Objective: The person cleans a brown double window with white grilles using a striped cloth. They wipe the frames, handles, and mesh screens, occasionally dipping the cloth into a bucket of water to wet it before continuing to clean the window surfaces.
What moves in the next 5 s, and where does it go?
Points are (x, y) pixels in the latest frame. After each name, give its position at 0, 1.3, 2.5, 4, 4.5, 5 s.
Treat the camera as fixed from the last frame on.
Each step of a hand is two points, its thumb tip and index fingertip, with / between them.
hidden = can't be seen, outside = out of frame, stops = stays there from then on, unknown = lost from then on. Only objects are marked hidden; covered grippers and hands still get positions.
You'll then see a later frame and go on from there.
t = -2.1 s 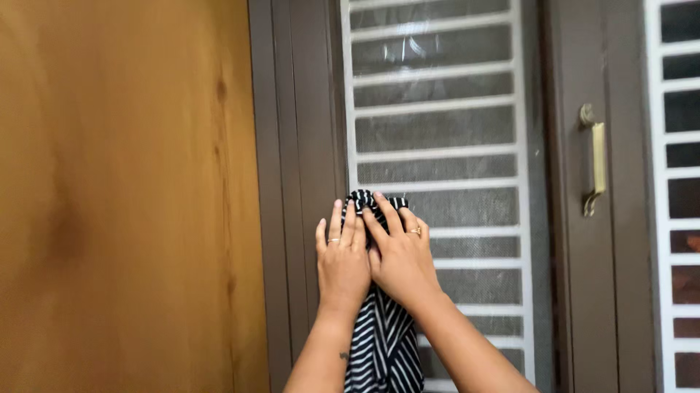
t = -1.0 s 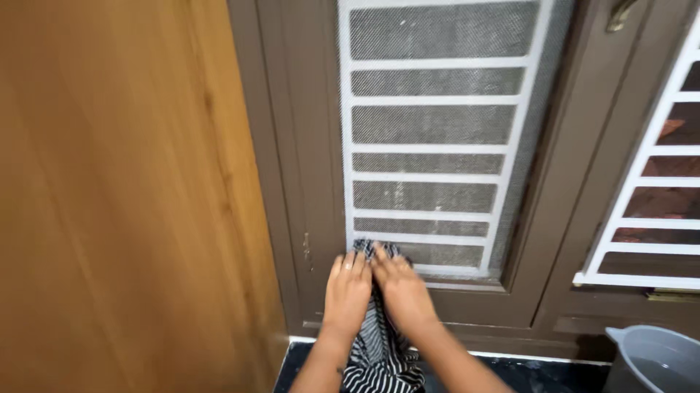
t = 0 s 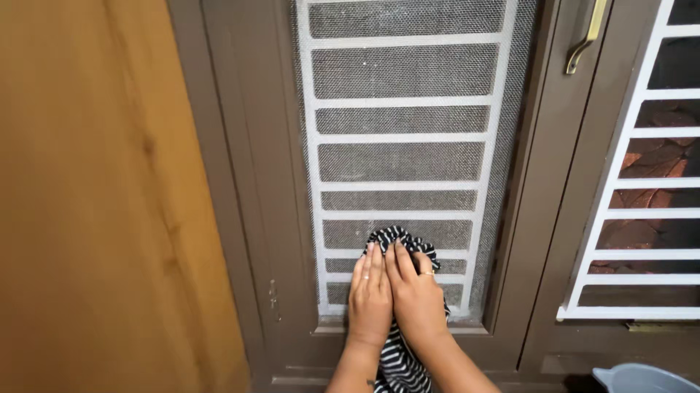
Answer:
black and white striped cloth: (396, 347) (458, 343) outside outside outside (616, 124)
brown mesh screen window shutter: (405, 76) (405, 76) (405, 76) (405, 76) (405, 76) outside
left hand: (385, 275)/(382, 250) (468, 270)/(474, 246) (319, 376)/(320, 347) (577, 330)/(572, 324) (616, 101)/(611, 71) outside
right hand: (394, 278)/(388, 243) (467, 285)/(477, 255) (331, 357)/(325, 331) outside outside (631, 9)/outside

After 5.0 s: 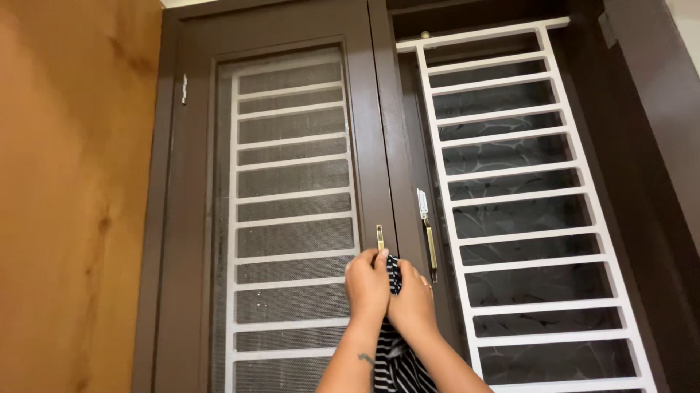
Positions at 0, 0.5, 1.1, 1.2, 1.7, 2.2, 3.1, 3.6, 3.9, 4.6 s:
black and white striped cloth: (394, 355) (395, 354) (405, 388) (407, 392) outside outside outside outside outside outside
brown mesh screen window shutter: (287, 257) (289, 255) (290, 264) (290, 265) (291, 263) (275, 279) (127, 306) (16, 315) (18, 320) outside
left hand: (383, 250)/(378, 252) (384, 246)/(387, 260) (382, 255)/(388, 265) (382, 254)/(388, 264) (380, 257)/(388, 267) (344, 261)/(359, 274) outside unknown
right hand: (380, 281)/(397, 261) (387, 282)/(393, 272) (384, 278)/(391, 275) (384, 279)/(391, 274) (382, 272)/(393, 277) (349, 307)/(358, 294) outside outside outside unknown

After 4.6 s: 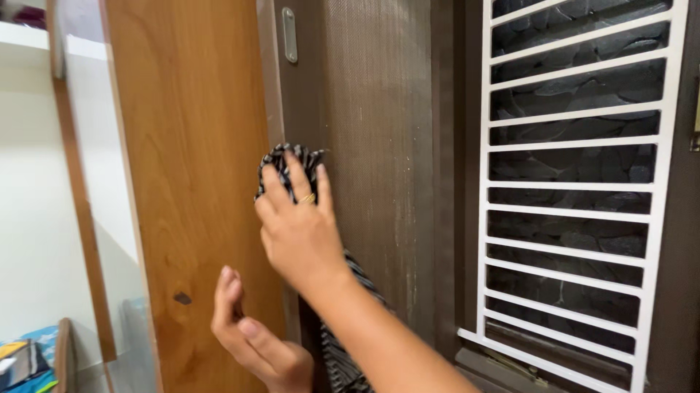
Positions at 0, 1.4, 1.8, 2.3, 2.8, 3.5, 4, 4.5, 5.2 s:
black and white striped cloth: (352, 278) outside outside outside outside outside outside outside outside
brown mesh screen window shutter: (372, 153) (362, 199) (365, 214) (365, 228) (367, 220) (364, 232) (363, 252) stops
left hand: (247, 317)/(235, 283) (318, 336)/(322, 300) (360, 380)/(367, 353) outside/(364, 379) (361, 392)/outside (358, 390)/(358, 388) outside/(360, 389) outside/(354, 380) outside
right hand: (264, 222)/(267, 201) outside (422, 376)/(417, 361) outside/(385, 389) (441, 362)/(430, 344) (428, 353)/(434, 339) (403, 388)/(399, 370) (437, 348)/(433, 338) (427, 360)/(423, 350)

